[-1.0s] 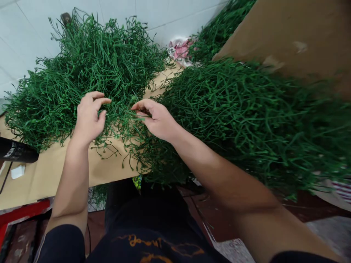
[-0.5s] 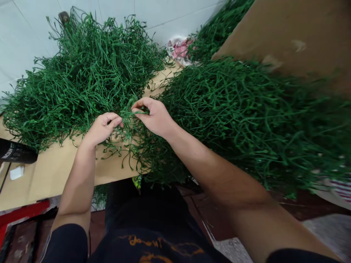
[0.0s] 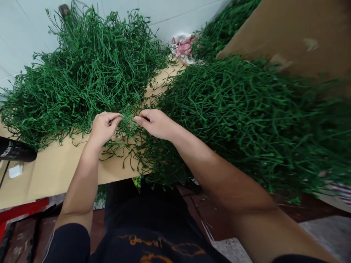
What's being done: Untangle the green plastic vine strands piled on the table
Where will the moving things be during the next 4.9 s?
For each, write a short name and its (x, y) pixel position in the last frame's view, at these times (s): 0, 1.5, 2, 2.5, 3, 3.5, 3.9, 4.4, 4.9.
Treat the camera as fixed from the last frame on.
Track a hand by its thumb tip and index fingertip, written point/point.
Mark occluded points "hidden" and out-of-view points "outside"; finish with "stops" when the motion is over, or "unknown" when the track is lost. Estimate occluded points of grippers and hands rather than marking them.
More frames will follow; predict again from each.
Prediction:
tangled clump of green plastic vines: (126, 124) (124, 129) (120, 128) (120, 128) (121, 128) (118, 127) (103, 124) (116, 126) (117, 127)
left hand: (121, 118)/(122, 118) (119, 117)/(119, 125) (113, 116)/(115, 119) (112, 114)/(115, 116) (117, 115)/(117, 119) (114, 115)/(117, 116) (92, 110)/(90, 120) (113, 111)/(105, 122) (117, 113)/(115, 122)
right hand: (134, 118)/(143, 125) (122, 113)/(127, 101) (124, 123)/(129, 129) (124, 127)/(129, 135) (123, 115)/(120, 114) (121, 122)/(126, 125) (132, 141)/(144, 149) (122, 112)/(128, 110) (114, 101)/(120, 113)

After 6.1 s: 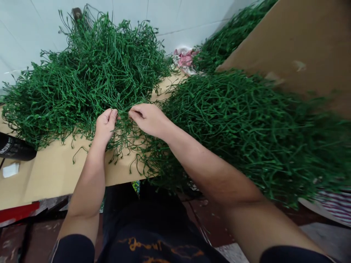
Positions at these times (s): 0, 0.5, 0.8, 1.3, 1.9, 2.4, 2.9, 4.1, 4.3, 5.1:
tangled clump of green plastic vines: (123, 128) (126, 126) (126, 128) (101, 127) (117, 125) (110, 135) (110, 135) (110, 135) (110, 135) (121, 125)
green plastic vine strand: hidden hidden hidden (198, 106) (199, 116) (177, 113) (181, 105) hidden hidden hidden
left hand: (119, 108)/(117, 120) (122, 113)/(121, 121) (123, 111)/(121, 120) (85, 105)/(89, 114) (110, 101)/(107, 101) (176, 116)/(168, 115) (173, 121)/(171, 132) (119, 127)/(122, 122) (123, 143)/(121, 134) (114, 135)/(116, 129)
right hand: (131, 114)/(130, 122) (133, 102)/(133, 114) (136, 103)/(142, 121) (216, 81)/(222, 104) (205, 65)/(205, 95) (208, 72)/(198, 100) (188, 60)/(197, 78) (223, 79)/(237, 75) (194, 81)/(218, 79) (114, 120)/(126, 123)

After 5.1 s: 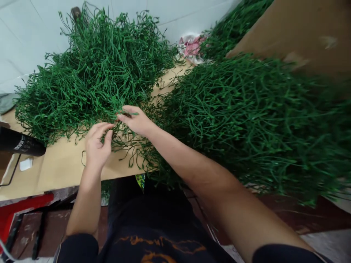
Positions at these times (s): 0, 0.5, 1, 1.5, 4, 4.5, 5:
tangled clump of green plastic vines: (118, 121) (117, 118) (122, 116) (123, 121) hidden (120, 126) (117, 128)
left hand: (112, 131)/(113, 125) (115, 111)/(113, 112) (106, 109)/(113, 103) (118, 109)/(115, 118) (152, 96)/(153, 89) (113, 102)/(111, 113) (48, 65)/(50, 83)
right hand: (112, 116)/(123, 118) (121, 113)/(119, 118) (134, 98)/(131, 97) (119, 110)/(127, 111) unknown

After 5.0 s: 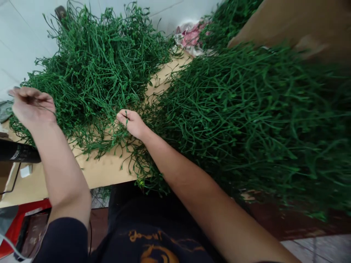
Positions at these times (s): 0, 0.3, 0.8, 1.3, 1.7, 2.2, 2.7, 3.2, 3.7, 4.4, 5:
tangled clump of green plastic vines: (109, 135) (116, 137) (120, 129) (109, 131) (108, 135) (122, 133) (125, 132) (126, 130) (116, 134) (108, 136) (107, 136)
green plastic vine sprig: hidden hidden hidden hidden hidden hidden (125, 126) (116, 142) (131, 97) hidden hidden
left hand: (29, 81)/(37, 96) (158, 76)/(151, 98) (122, 121)/(118, 117) (99, 108)/(99, 117) (57, 106)/(59, 109) (136, 89)/(133, 76) (124, 120)/(121, 127) (111, 119)/(114, 131) (120, 76)/(118, 88) (77, 37)/(84, 46) (116, 99)/(118, 101)
right hand: (115, 116)/(120, 123) (115, 107)/(120, 115) (116, 106)/(122, 110) (109, 114)/(119, 123) (116, 114)/(124, 123) (122, 107)/(124, 114) (120, 105)/(130, 113) (127, 96)/(134, 107) (113, 124)/(117, 120) (107, 120)/(117, 124) (108, 121)/(109, 125)

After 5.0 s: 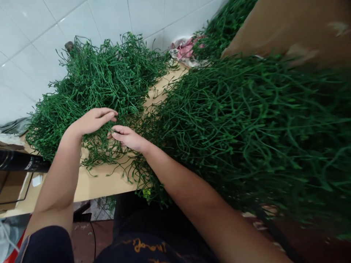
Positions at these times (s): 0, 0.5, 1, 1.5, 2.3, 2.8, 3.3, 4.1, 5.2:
tangled clump of green plastic vines: (107, 148) (104, 151) (102, 153) (103, 151) (111, 150) (116, 144) (123, 155) (117, 155) (116, 150)
green plastic vine strand: hidden hidden hidden hidden (106, 141) (110, 183) hidden hidden hidden
left hand: (114, 114)/(117, 116) (99, 130)/(99, 137) (90, 124)/(86, 135) (92, 122)/(90, 130) (99, 148)/(96, 159) (94, 191)/(89, 198) (138, 107)/(139, 109) (107, 142)/(107, 153) (105, 123)/(109, 131)
right hand: (108, 134)/(110, 137) (111, 130)/(117, 137) (107, 139)/(116, 144) (107, 133)/(115, 142) (110, 126)/(128, 130) (124, 120)/(134, 125) (113, 127)/(125, 133) (113, 127)/(125, 131) (112, 127)/(120, 134)

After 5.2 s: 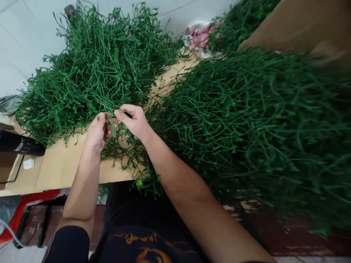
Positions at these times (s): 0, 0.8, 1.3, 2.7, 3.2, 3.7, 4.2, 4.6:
tangled clump of green plastic vines: (116, 137) (118, 142) (112, 139) (112, 130) (111, 130) (116, 119) (103, 126) (115, 122)
left hand: (106, 108)/(109, 117) (110, 124)/(106, 136) unknown
right hand: (115, 111)/(121, 121) (117, 104)/(127, 117) (121, 97)/(123, 110) (116, 104)/(124, 110) (107, 117)/(117, 120) (113, 100)/(123, 110) (116, 105)/(119, 117) (123, 99)/(123, 107)

